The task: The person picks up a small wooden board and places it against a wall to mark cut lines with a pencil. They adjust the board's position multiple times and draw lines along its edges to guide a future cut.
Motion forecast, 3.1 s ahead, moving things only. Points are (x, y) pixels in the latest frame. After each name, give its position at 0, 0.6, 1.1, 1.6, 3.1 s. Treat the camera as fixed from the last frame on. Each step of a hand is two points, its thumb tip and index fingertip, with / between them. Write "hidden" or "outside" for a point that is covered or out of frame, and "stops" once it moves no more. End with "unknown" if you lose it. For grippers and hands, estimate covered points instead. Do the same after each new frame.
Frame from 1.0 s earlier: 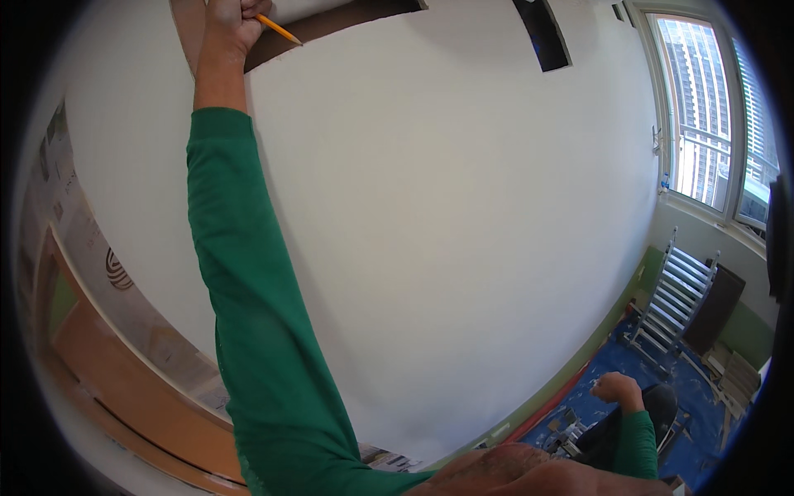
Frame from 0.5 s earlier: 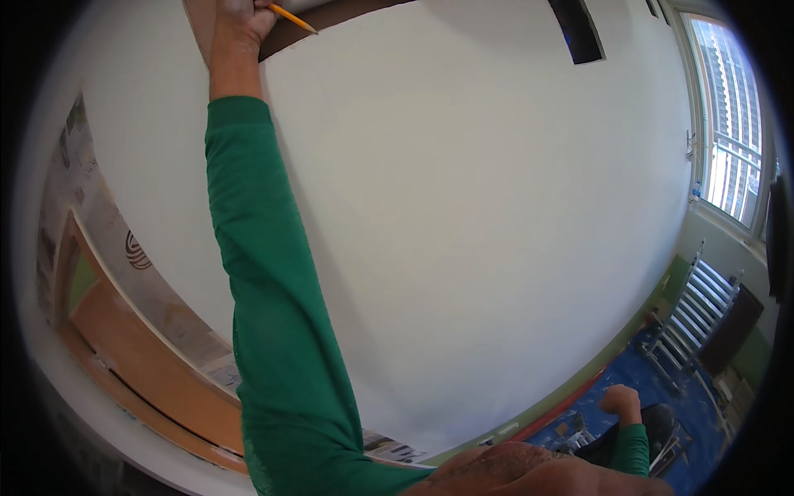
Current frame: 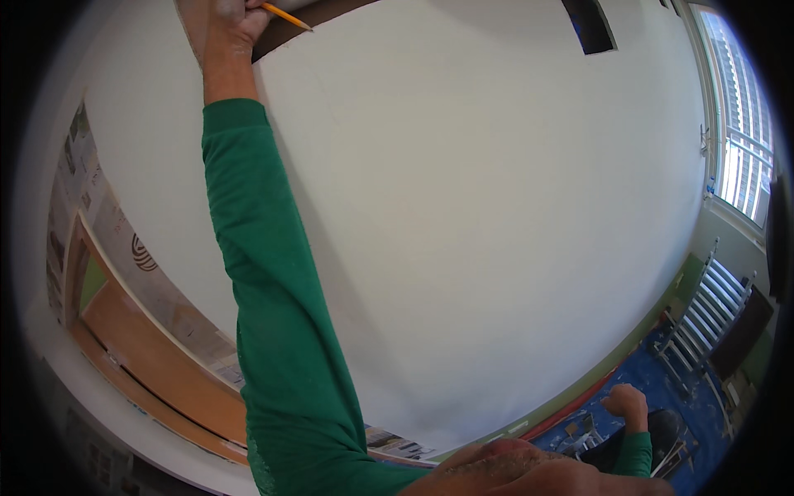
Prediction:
orange pencil: (287, 16) (291, 17) (286, 12) hidden (461, 480)
small brown wooden board: (193, 24) (195, 27) (190, 23) hidden (485, 461)
right hand: (606, 401)/(613, 399) (605, 402)/(613, 399) (607, 399)/(613, 398) (533, 444)/(549, 439) (538, 437)/(555, 443)

